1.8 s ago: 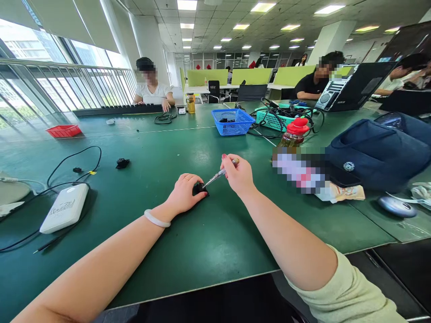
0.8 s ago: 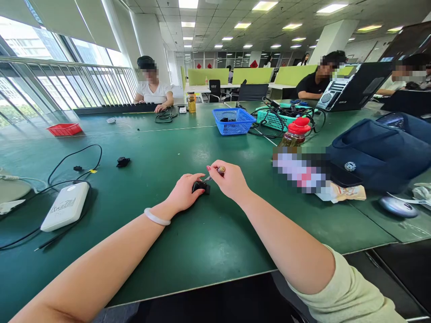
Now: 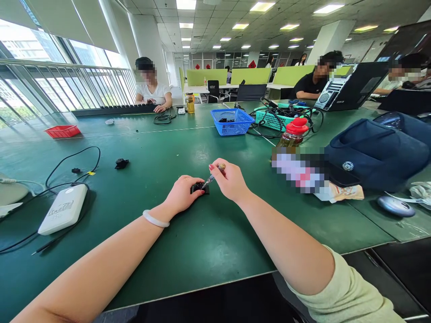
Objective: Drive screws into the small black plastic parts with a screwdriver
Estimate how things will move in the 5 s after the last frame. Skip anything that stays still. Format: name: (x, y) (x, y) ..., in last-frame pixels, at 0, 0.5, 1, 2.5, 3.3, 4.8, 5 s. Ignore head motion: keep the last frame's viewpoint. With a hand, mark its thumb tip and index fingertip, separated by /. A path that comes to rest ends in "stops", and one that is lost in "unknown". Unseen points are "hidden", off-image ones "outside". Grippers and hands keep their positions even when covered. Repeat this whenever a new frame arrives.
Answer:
small silver screwdriver: (213, 177) (212, 175) (199, 193) (223, 169) (214, 170) (216, 164) (222, 162)
left hand: (203, 190)/(205, 184) (203, 190)/(204, 186) (197, 190)/(199, 194) (202, 190)/(202, 176) (201, 192)/(203, 183) (193, 179)/(196, 170) (192, 179)/(191, 175)
right hand: (210, 164)/(215, 175) (205, 174)/(209, 181) (196, 193)/(199, 199) (223, 154)/(220, 172) (211, 169)/(210, 158) (216, 160)/(217, 161) (223, 156)/(222, 158)

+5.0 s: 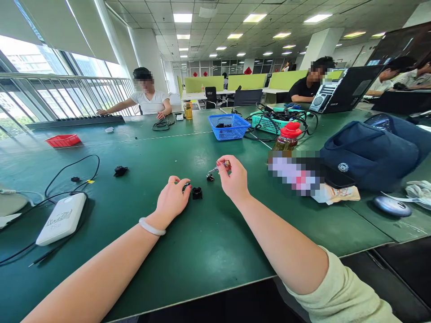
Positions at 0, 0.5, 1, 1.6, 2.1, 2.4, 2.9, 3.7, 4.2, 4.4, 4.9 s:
small silver screwdriver: (218, 168) (216, 173) (217, 178) stops
black plastic housing: (197, 193) (197, 193) hidden hidden hidden (118, 184) (112, 190) stops
small black plastic insert: (210, 178) (205, 181) hidden hidden hidden hidden (103, 180) hidden hidden hidden hidden
left hand: (189, 185)/(189, 181) (199, 192)/(198, 181) (199, 195)/(203, 189) (122, 185)/(121, 178) (116, 186)/(114, 181) (122, 183)/(121, 178) (99, 179)/(102, 175) (106, 187)/(108, 184) (105, 186)/(105, 183) unknown
right hand: (219, 162)/(217, 164) (214, 167)/(214, 171) (217, 165)/(216, 169) (217, 165)/(217, 169) (214, 167)/(214, 171) (215, 167)/(213, 171) (205, 175)/(205, 180) stops

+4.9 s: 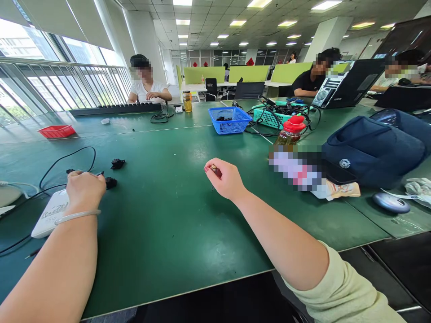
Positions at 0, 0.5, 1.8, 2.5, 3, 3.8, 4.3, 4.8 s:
small silver screwdriver: (215, 170) (214, 171) (216, 166) (208, 171) (207, 171) (200, 179) (205, 171) (188, 204)
black plastic housing: (110, 183) (112, 178) (187, 178) (196, 182) (196, 184) (192, 183) (196, 184) (196, 184)
right hand: (206, 169)/(206, 174) (206, 169)/(206, 174) (210, 162)/(208, 157) (205, 168)/(203, 168) (204, 171)/(201, 170) (196, 181)/(193, 185) (201, 173)/(196, 169) (190, 201)/(183, 208)

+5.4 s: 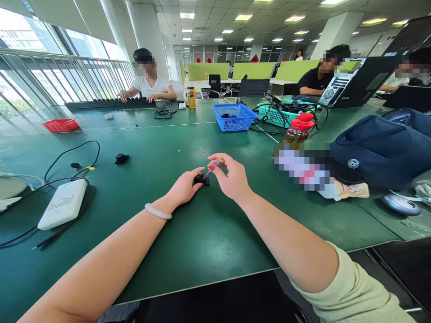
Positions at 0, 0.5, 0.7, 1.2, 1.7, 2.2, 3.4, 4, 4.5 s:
small silver screwdriver: (212, 169) (212, 168) (211, 169) (210, 172) (203, 179) (213, 168) (211, 171) (198, 189) (218, 165)
left hand: (201, 184)/(206, 171) (201, 184)/(206, 170) (201, 184)/(206, 170) (201, 184)/(206, 171) (202, 183)/(208, 173) (201, 184)/(206, 173) (201, 184)/(208, 175) (202, 185)/(208, 180) (202, 185)/(200, 159)
right hand: (211, 165)/(208, 161) (212, 167)/(207, 161) (209, 170)/(204, 166) (208, 171)/(202, 168) (199, 181)/(198, 184) (211, 166)/(209, 166) (209, 171)/(204, 172) (199, 186)/(194, 192) (219, 158)/(219, 157)

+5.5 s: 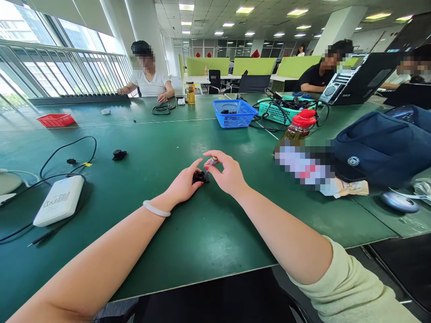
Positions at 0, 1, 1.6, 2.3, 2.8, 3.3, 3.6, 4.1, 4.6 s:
small silver screwdriver: (211, 163) (222, 153) (219, 160) (227, 158) (225, 161) (222, 164) stops
black plastic housing: (200, 177) (198, 173) (197, 176) (173, 174) (117, 169) (114, 175) stops
small black plastic insert: (210, 164) (210, 164) (206, 173) hidden hidden (110, 164) (113, 167) hidden hidden
left hand: (201, 183)/(202, 159) (197, 174)/(198, 157) (200, 179)/(198, 166) (176, 178)/(178, 167) (127, 166)/(120, 167) (116, 163)/(115, 158) (113, 167)/(114, 157) (106, 172)/(111, 168) (108, 172)/(112, 169)
right hand: (208, 165)/(203, 157) (222, 152)/(220, 148) (219, 154)/(218, 154) (230, 149)/(229, 151) (224, 155)/(222, 156) (219, 158)/(217, 159) stops

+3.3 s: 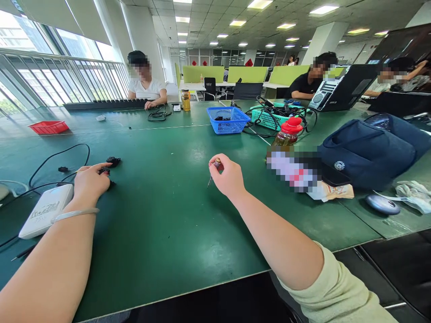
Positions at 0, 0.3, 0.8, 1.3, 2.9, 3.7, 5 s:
left hand: (110, 171)/(109, 165) (106, 175)/(108, 165) (100, 180)/(105, 175) (101, 180)/(106, 177) (106, 177)/(101, 176) (102, 174)/(104, 168) (101, 175)/(92, 178)

